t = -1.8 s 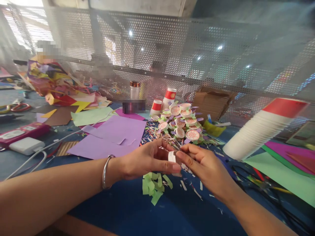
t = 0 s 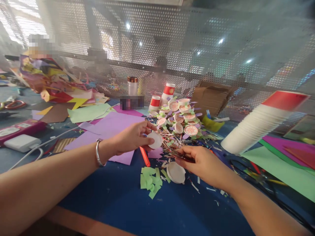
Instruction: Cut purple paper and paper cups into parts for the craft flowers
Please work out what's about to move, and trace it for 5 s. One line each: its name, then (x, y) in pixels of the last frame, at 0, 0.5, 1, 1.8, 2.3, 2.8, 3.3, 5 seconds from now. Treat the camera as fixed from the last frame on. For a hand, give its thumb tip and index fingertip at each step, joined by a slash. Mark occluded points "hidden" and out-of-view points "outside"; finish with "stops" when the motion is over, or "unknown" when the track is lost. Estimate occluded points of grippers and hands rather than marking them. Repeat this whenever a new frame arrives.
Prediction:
white paper cup base, smaller: (155, 140) (163, 162) (151, 168) stops
dark red-handled scissors: (181, 155) (182, 152) (181, 160) (184, 161) (186, 165) (196, 178) stops
orange craft knife: (145, 157) (136, 159) (128, 160) (135, 152) stops
left hand: (157, 142)/(157, 132) (160, 160)/(164, 155) (147, 149)/(145, 154) (148, 145)/(148, 144) (139, 133)/(146, 129) (138, 129)/(141, 128) (136, 142)/(138, 126) (66, 144)/(78, 138)
right hand: (174, 160)/(176, 163) (174, 152)/(181, 160) (175, 164)/(180, 168) (180, 164)/(185, 167) (181, 166)/(185, 165) (189, 156)/(194, 160) (188, 150)/(190, 154) (182, 151)/(188, 158)

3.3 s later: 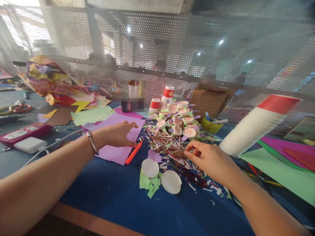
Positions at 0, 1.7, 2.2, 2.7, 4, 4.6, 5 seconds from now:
dark red-handled scissors: (192, 176) (192, 176) (192, 176) (192, 176) (192, 176) (190, 170) (190, 159)
large purple paper sheet: (113, 136) (109, 139) (114, 130) (100, 139) stops
purple paper strip: (91, 127) (96, 133) (99, 129) hidden (95, 133) stops
brown corrugated cardboard piece: (68, 147) (68, 147) hidden hidden (164, 163) (150, 139) (155, 145)
left hand: (136, 144)/(138, 128) (71, 146)/(82, 140) (66, 138)/(78, 136) unknown
right hand: (186, 152)/(188, 156) (180, 152)/(185, 160) (180, 152)/(185, 160) (173, 153)/(177, 160) (177, 155)/(178, 164) (193, 173)/(190, 175) (186, 164)/(187, 166)

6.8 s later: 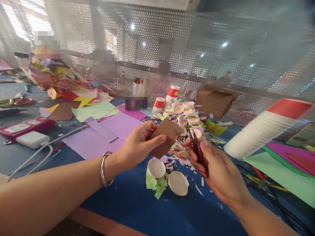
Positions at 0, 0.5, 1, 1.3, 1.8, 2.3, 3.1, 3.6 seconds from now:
dark red-handled scissors: (198, 149) (185, 149) (183, 154) stops
brown corrugated cardboard piece: (165, 138) (167, 136) (172, 142) (172, 144) (172, 144) (171, 145) (171, 149) (173, 155)
left hand: (169, 136)/(161, 134) (170, 136)/(161, 133) (175, 144)/(167, 142) (177, 145)/(168, 143) (177, 144)/(173, 144) (176, 141)/(171, 146) (176, 146)/(169, 153) (179, 149)/(177, 154)
right hand: (200, 139)/(185, 145) (185, 148)/(186, 162) (185, 151)/(188, 167) (184, 151)/(183, 165) (183, 151)/(186, 167) (184, 151)/(184, 166) (182, 150)/(186, 169) (182, 151)/(195, 171)

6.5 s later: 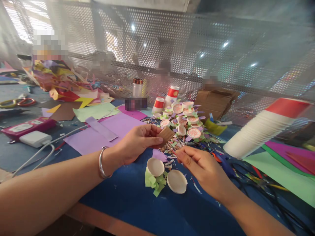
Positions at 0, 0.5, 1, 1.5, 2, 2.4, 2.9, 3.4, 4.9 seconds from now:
small brown cardboard strip: (165, 136) (172, 143) (172, 144) (172, 146) (173, 144) (172, 140) (174, 141) (173, 144) (175, 144)
left hand: (167, 139)/(163, 136) (171, 146)/(163, 137) (172, 149)/(161, 139) (171, 153)/(175, 140) (174, 149)/(171, 144) (176, 148)/(172, 155) (175, 149)/(171, 156) (176, 151)/(172, 159) (177, 149)/(172, 161)

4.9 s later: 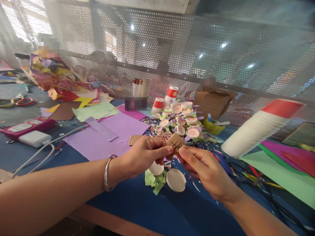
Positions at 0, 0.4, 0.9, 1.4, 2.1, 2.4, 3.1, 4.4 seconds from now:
right hand: (179, 148)/(183, 165) (179, 149)/(185, 167) (177, 151)/(181, 168) (177, 151)/(180, 168) (177, 150)/(176, 166) (178, 148)/(177, 165) (179, 145)/(177, 158) (177, 147)/(176, 163)

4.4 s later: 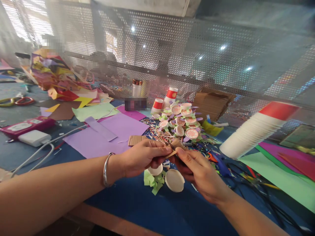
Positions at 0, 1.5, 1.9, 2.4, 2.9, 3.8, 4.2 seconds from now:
dark red-handled scissors: (178, 157) (177, 151) (182, 153) (181, 156) (177, 159) (180, 145) (182, 145)
small brown cardboard strip: (174, 148) (170, 138) (168, 159) (171, 160) (166, 165) (169, 155) (167, 144)
left hand: (177, 149)/(165, 161) (168, 140)/(163, 151) (172, 154)/(166, 164) (179, 155)/(171, 168) (173, 161)/(163, 167) (176, 158)/(172, 150) (173, 149)/(169, 149)
right hand: (176, 148)/(175, 163) (176, 147)/(178, 160) (172, 153)/(174, 153) (171, 159)/(174, 161) (169, 164)/(174, 167) (171, 152)/(171, 155) (177, 146)/(176, 153)

